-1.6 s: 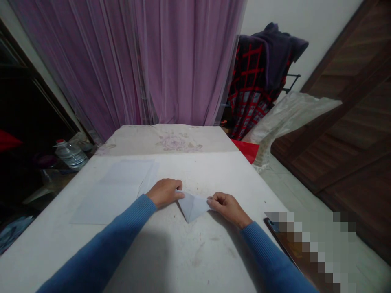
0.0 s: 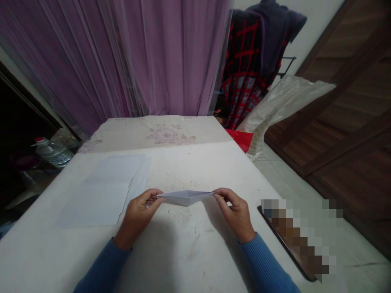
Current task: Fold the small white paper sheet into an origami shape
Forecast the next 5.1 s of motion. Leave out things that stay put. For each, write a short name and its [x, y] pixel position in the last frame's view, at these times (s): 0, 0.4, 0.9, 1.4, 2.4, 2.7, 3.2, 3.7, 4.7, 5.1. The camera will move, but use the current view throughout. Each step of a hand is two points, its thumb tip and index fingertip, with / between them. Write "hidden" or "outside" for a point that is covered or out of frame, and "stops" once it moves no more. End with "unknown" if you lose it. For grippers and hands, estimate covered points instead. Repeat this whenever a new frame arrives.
folded white origami paper: [186, 198] [186, 199] [188, 204] [188, 207] [181, 202] [185, 227] [182, 242] [185, 247] [180, 242] [175, 233]
left hand: [163, 199]/[162, 195] [162, 198]/[160, 192] [162, 197]/[161, 194] [164, 198]/[162, 194] [172, 201]/[172, 200] [171, 209]/[173, 208] [175, 220]/[176, 202] [168, 221]/[175, 207] [170, 213]/[170, 209] [173, 217]/[171, 212]
right hand: [217, 195]/[214, 195] [213, 198]/[212, 192] [213, 197]/[213, 191] [213, 197]/[211, 193] [181, 206]/[182, 201] [180, 213]/[189, 212] [175, 228]/[187, 220] [172, 227]/[176, 215] [172, 218]/[176, 213] [173, 216]/[173, 215]

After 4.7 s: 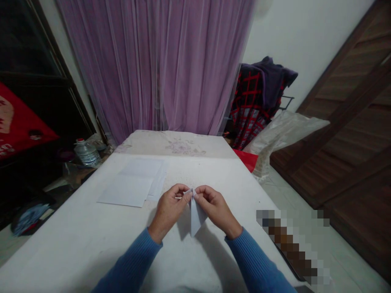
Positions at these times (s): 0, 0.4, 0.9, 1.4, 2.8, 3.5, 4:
folded white origami paper: [196, 214] [193, 209] [192, 199] [187, 199] [197, 218] [189, 230] [199, 214]
left hand: [191, 193]/[190, 194] [193, 196]/[191, 195] [174, 190]/[174, 191] [168, 187]/[169, 189] [180, 194]/[182, 195] [183, 194]/[184, 196] [192, 210]/[193, 195]
right hand: [194, 195]/[193, 197] [192, 197]/[191, 198] [209, 207]/[207, 194] [209, 204]/[208, 209] [206, 208]/[203, 203] [196, 218]/[188, 209] [206, 200]/[200, 197]

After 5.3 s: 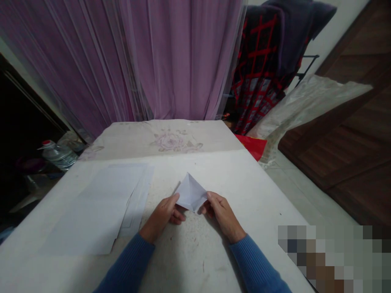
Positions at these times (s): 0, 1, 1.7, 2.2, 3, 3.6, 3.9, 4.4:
folded white origami paper: [191, 194] [177, 198] [192, 213] [195, 201] [195, 199] [193, 198] [193, 199] [190, 202]
left hand: [181, 194]/[185, 204] [182, 195]/[187, 195] [188, 220]/[190, 219] [178, 202]/[177, 196] [180, 200]/[179, 190] [176, 198]/[176, 191] [176, 200]/[176, 191] [178, 202]/[177, 191]
right hand: [206, 191]/[200, 204] [186, 206]/[185, 194] [198, 194]/[203, 203] [208, 189]/[212, 197] [206, 189]/[209, 195] [209, 191]/[212, 182] [210, 191]/[212, 183] [206, 196]/[202, 189]

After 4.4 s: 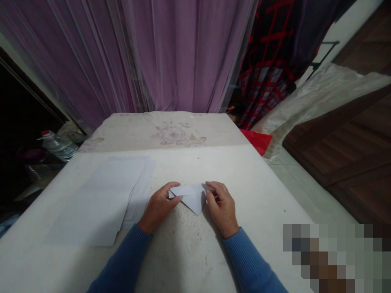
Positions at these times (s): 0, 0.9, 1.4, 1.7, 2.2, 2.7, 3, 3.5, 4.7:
folded white origami paper: [192, 197] [185, 224] [190, 211] [192, 209] [188, 209] [187, 215] [186, 218] [187, 223] [187, 222]
left hand: [180, 197]/[179, 186] [179, 232]/[186, 214] [181, 233]/[186, 203] [176, 220]/[198, 206] [170, 222]/[175, 219] [173, 212]/[171, 206] [171, 213]/[170, 201] [179, 206]/[181, 207] [177, 222]/[180, 207]
right hand: [209, 191]/[205, 184] [196, 222]/[187, 215] [200, 221]/[191, 213] [202, 220]/[191, 221] [201, 220]/[195, 217] [198, 206]/[199, 201] [195, 210]/[194, 209] [200, 218]/[191, 200] [189, 205]/[192, 204]

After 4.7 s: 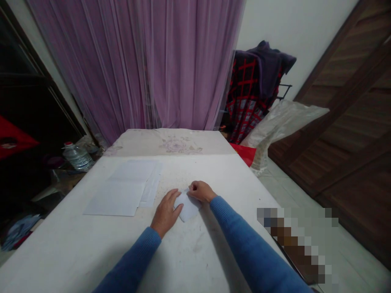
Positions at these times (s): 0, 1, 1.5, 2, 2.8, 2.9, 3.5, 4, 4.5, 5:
folded white origami paper: [188, 205] [183, 194] [183, 194] [185, 198] [185, 198] [186, 197] [183, 192] [185, 192] [189, 193] [191, 192]
left hand: [180, 203]/[182, 193] [177, 192]/[174, 188] [177, 191]/[174, 189] [177, 193]/[177, 192] [177, 192]/[175, 191] [177, 192]/[175, 190] [176, 192]/[175, 190] [175, 192]/[171, 187] [186, 190]/[187, 181] [191, 190]/[188, 188]
right hand: [189, 194]/[192, 193] [190, 188]/[192, 192] [189, 185]/[190, 180] [185, 187]/[185, 183] [189, 184]/[190, 189] [191, 183]/[192, 188] [195, 184]/[194, 191] [191, 188]/[192, 195] [191, 189]/[191, 194] [193, 186]/[192, 191]

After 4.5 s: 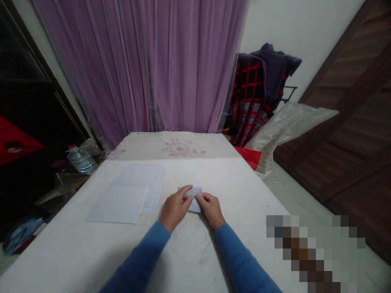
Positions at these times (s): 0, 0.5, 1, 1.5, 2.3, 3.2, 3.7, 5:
folded white origami paper: [194, 199] [196, 198] [196, 198] [196, 197] [189, 202] [194, 208] [193, 204] [199, 194]
left hand: [190, 197]/[191, 187] [196, 197]/[193, 194] [189, 201]/[186, 201] [186, 200]/[186, 183] [187, 196]/[184, 193] [187, 220]/[194, 214] [184, 206]/[182, 209] [110, 184]/[114, 170]
right hand: [196, 195]/[195, 200] [198, 193]/[197, 197] [205, 192]/[198, 177] [201, 189]/[198, 192] [200, 193]/[199, 200] [205, 213]/[198, 210] [205, 208]/[203, 210] [204, 189]/[206, 195]

